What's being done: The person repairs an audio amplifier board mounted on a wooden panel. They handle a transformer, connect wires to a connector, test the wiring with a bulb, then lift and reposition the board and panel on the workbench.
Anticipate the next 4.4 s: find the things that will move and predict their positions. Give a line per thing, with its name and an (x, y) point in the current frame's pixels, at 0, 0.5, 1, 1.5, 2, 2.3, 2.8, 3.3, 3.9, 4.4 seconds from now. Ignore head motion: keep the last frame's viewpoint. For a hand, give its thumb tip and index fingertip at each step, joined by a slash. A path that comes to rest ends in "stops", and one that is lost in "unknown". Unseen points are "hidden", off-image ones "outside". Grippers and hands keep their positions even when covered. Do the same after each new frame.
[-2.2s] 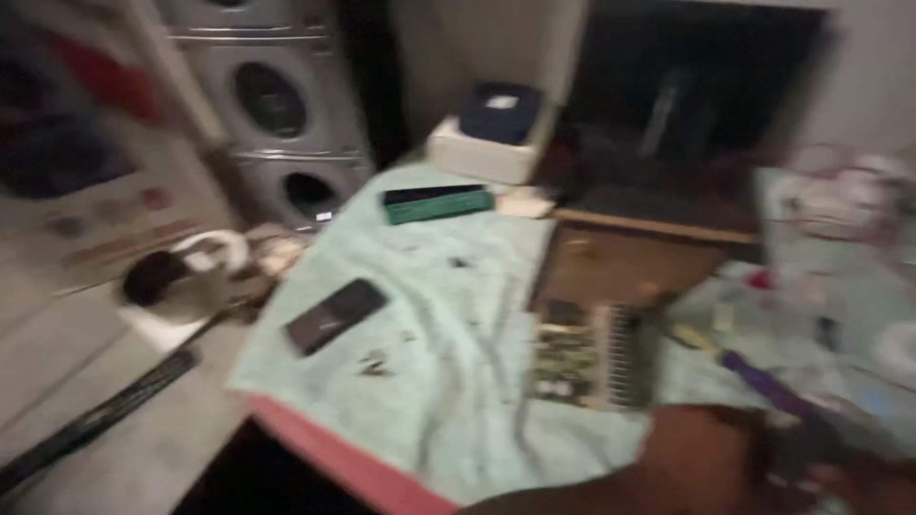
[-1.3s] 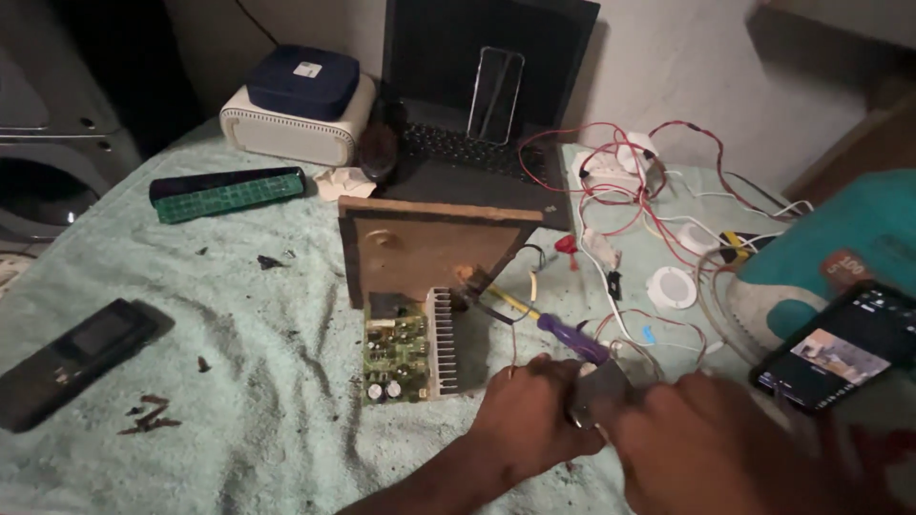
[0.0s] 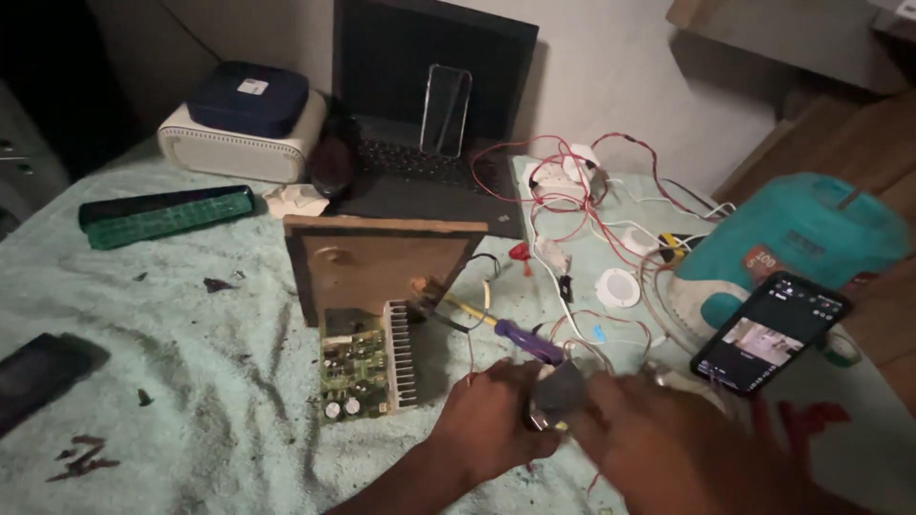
small metal transformer with yellow tape: (557, 396) (557, 403) (570, 404) (576, 399) (579, 406) (588, 410) (562, 426) (570, 404) (556, 396) (537, 394)
left hand: (555, 445)/(542, 389) (553, 451)/(548, 390) (553, 444)/(552, 386) (553, 438)/(538, 408) (561, 434)/(541, 401) (579, 439)/(553, 402) (577, 436)/(574, 371) (616, 431)/(563, 361) (565, 432)/(558, 361) (517, 358)/(538, 347)
right hand: (622, 457)/(598, 414) (590, 450)/(602, 449) (619, 493)/(630, 478) (581, 438)/(578, 368) (574, 444)/(573, 377) (588, 448)/(580, 382) (595, 451)/(555, 395) (606, 421)/(553, 378) (559, 437)/(575, 381) (549, 438)/(562, 396)

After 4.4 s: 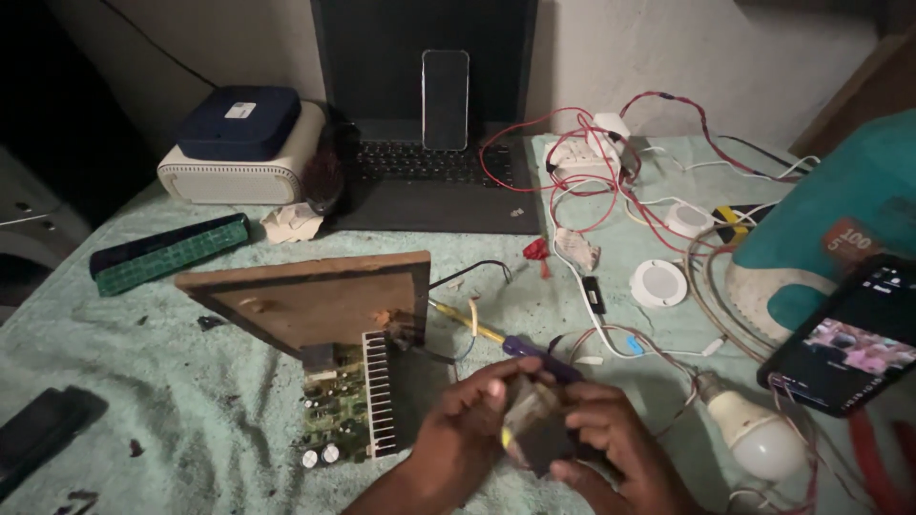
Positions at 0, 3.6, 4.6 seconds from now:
small metal transformer with yellow tape: (538, 425) (482, 475) (537, 510)
black-handled screwdriver: hidden outside (647, 476)
left hand: (504, 388)/(534, 368) outside outside/(491, 457)
right hand: (561, 474)/(572, 423) outside (642, 496)/(626, 465)

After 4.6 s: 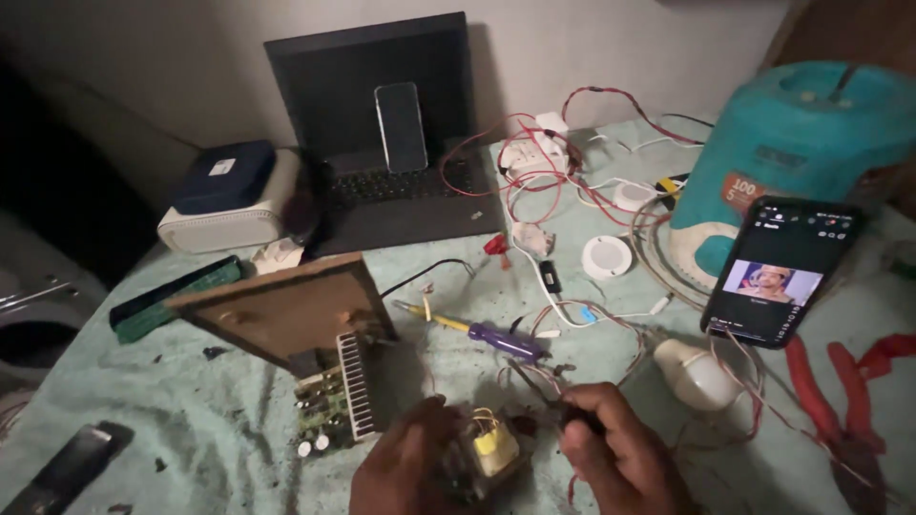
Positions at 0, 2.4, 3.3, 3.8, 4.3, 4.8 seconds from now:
small metal transformer with yellow tape: (484, 455) (484, 430) stops
black-handled screwdriver: (570, 412) hidden (603, 507) outside (584, 506) (566, 497)
left hand: (466, 474)/(444, 418) (502, 476)/(496, 396) (504, 478)/(493, 388) (501, 476)/(491, 390) (517, 481)/(485, 388) (512, 478)/(486, 383)

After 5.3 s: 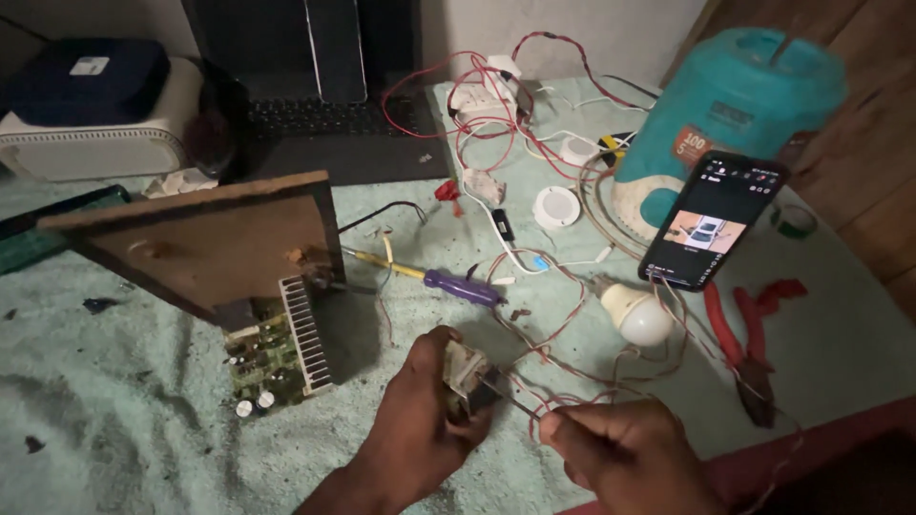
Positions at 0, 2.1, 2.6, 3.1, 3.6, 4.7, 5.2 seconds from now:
small metal transformer with yellow tape: (468, 376) (485, 398) (484, 400) (489, 399) (483, 397) (487, 390) (485, 400)
black-handled screwdriver: (544, 422) hidden (563, 474) (552, 488) (557, 489) (555, 488) hidden
left hand: (484, 412)/(447, 330) (492, 431)/(483, 349) (496, 435)/(484, 350) (494, 433)/(487, 351) (499, 433)/(483, 351) (489, 425)/(479, 343) (491, 435)/(487, 352)

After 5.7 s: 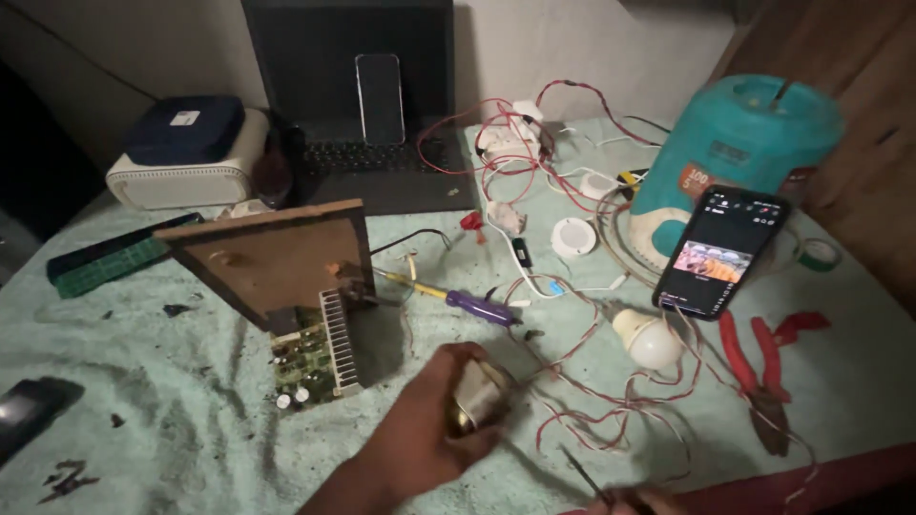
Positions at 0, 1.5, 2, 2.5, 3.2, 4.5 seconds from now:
small metal transformer with yellow tape: (479, 396) (461, 341) (462, 381) (475, 349) (463, 391) (501, 376)
left hand: (496, 434)/(483, 358) (476, 377)/(442, 324) (426, 406)/(411, 375) unknown

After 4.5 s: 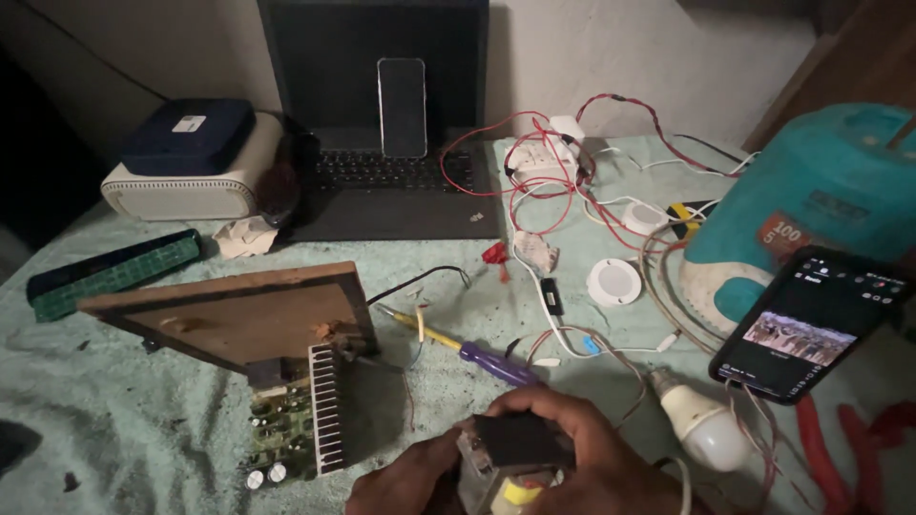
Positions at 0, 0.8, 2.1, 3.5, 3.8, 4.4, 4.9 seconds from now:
small metal transformer with yellow tape: (512, 462) (568, 431) (543, 430) (514, 443) stops
left hand: (452, 481)/(462, 426) (463, 442)/(460, 417) (464, 461)/(448, 429) (466, 464)/(460, 418) (468, 460)/(464, 421) (461, 448)/(458, 415) (463, 451)/(458, 412)
right hand: (525, 506)/(494, 418) (574, 483)/(548, 381) (566, 457)/(529, 380) (511, 477)/(504, 416) (508, 471)/(497, 419) (509, 473)/(497, 428) (499, 489)/(500, 408)

